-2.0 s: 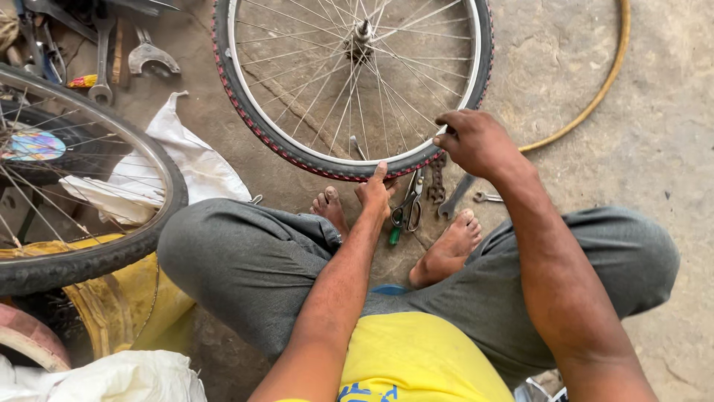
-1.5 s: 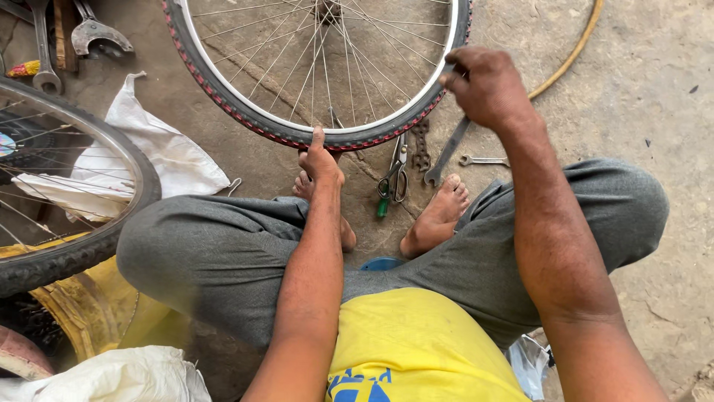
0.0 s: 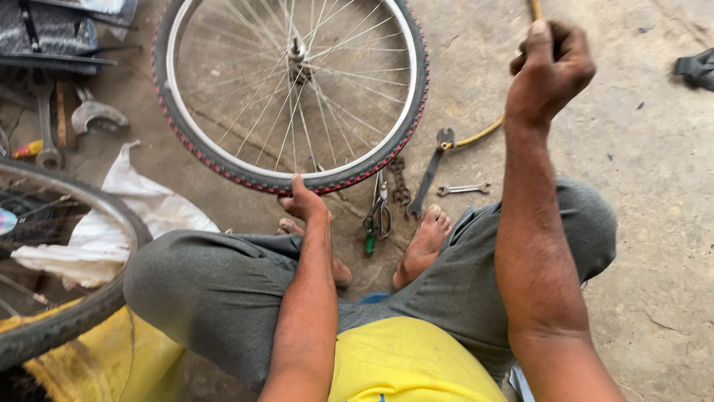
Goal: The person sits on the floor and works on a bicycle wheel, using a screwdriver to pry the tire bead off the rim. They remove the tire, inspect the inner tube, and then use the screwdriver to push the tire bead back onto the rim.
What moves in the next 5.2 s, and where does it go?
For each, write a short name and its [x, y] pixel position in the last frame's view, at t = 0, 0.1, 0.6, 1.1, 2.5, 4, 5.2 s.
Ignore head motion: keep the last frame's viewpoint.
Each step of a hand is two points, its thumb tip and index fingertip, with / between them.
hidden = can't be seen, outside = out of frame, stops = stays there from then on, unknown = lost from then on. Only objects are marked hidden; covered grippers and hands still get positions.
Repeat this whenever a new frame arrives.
bicycle wheel with red-and-black tire: [293, 67] [294, 63] [295, 63] [249, 15] [358, 74] stops
left hand: [289, 170]/[282, 178] [281, 168]/[281, 175] [268, 165]/[280, 165] [210, 96]/[198, 98] [413, 166]/[399, 137] [351, 154]/[323, 134] [325, 128]/[300, 103]
right hand: [547, 24]/[539, 30] [548, 25]/[541, 30] [535, 28]/[529, 34] [523, 20]/[519, 25] [522, 47]/[521, 47] [369, 140]/[398, 122] [391, 122]/[410, 101]

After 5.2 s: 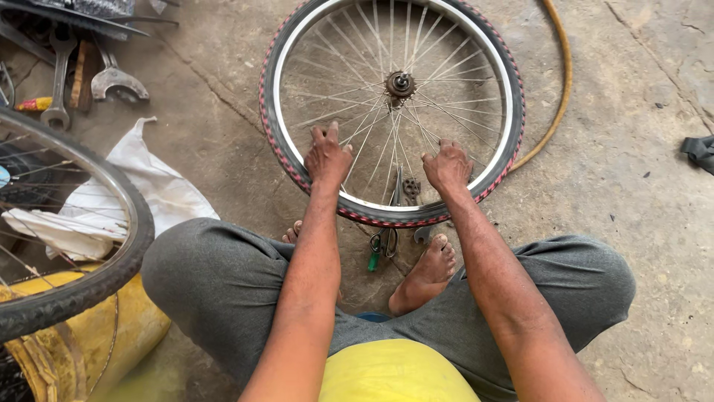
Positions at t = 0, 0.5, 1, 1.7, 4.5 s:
bicycle wheel with red-and-black tire: [396, 94] [398, 92] [399, 91] [398, 94] [359, 73]
left hand: [353, 143]/[333, 114] [384, 163]/[358, 147] [383, 152]/[344, 121] [390, 143]/[358, 116] [68, 17]/[81, 31]
right hand: [419, 149]/[440, 133] [401, 152]/[423, 139] [416, 162]/[438, 148] [394, 139]/[405, 125] [180, 91]/[199, 62]

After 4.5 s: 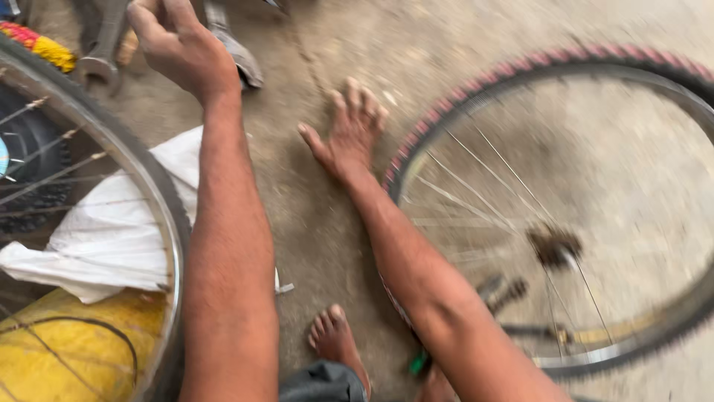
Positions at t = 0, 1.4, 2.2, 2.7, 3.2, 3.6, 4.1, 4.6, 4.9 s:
bicycle wheel with red-and-black tire: [563, 229] [551, 249] [565, 257] [552, 246] [542, 233] [545, 240] stops
small orange-handled screwdriver: hidden [572, 367] [490, 330] [478, 303] [459, 299] [457, 308] [445, 309] [443, 294] [443, 294]
left hand: outside [521, 392]/[530, 372] [453, 341]/[458, 329] [424, 321]/[398, 302] [436, 313]/[441, 291] [442, 313]/[444, 298] [434, 313]/[445, 301] [447, 301]/[443, 287] [458, 302]/[449, 287]
right hand: [291, 114]/[329, 77] [569, 365]/[564, 345] [476, 318]/[480, 310] [470, 297]/[480, 281] [453, 290]/[464, 283] [451, 300]/[450, 296] [436, 313]/[447, 298] [435, 300]/[440, 290] [435, 298]/[437, 294]

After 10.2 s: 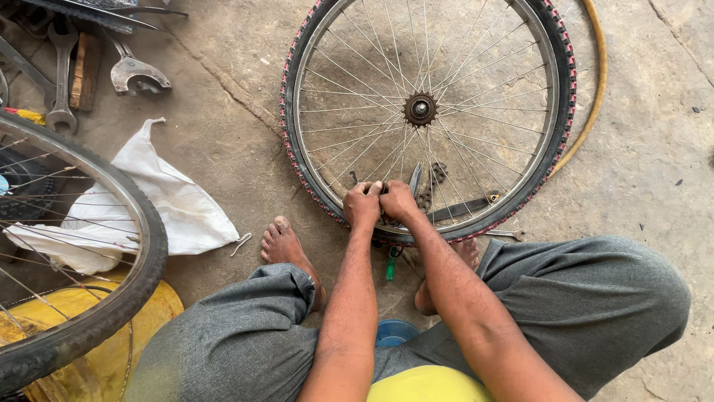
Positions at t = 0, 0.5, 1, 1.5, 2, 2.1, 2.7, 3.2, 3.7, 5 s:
right hand: [370, 187]/[376, 190] [369, 191]/[372, 193] [370, 186]/[374, 191] [370, 187]/[373, 191] [366, 192]/[373, 196] [366, 183]/[375, 187] [369, 192]/[371, 198] [372, 187]/[379, 187] [368, 183]/[377, 183] [374, 189]/[386, 154]

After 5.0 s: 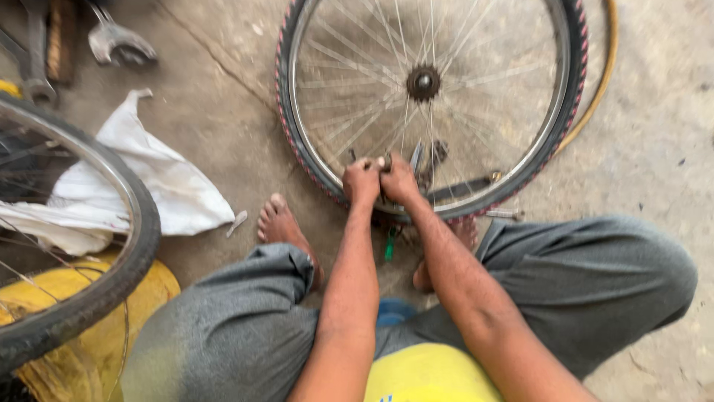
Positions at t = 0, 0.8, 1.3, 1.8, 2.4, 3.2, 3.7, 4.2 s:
bicycle wheel with red-and-black tire: [427, 85] [427, 87] [426, 87] [426, 84] [428, 85] [445, 56] outside outside
small orange-handled screwdriver: hidden hidden hidden [379, 157] [380, 179] stops
left hand: [384, 151]/[378, 154] [370, 152]/[369, 154] [366, 149]/[368, 158] [378, 149]/[371, 152] [349, 165]/[343, 165] [339, 104]/[345, 102] outside outside
right hand: [373, 166]/[386, 130] [387, 164]/[391, 138] [380, 182]/[380, 171] [373, 187]/[377, 183] [393, 148]/[389, 146] [400, 141]/[406, 129] [579, 25]/outside outside

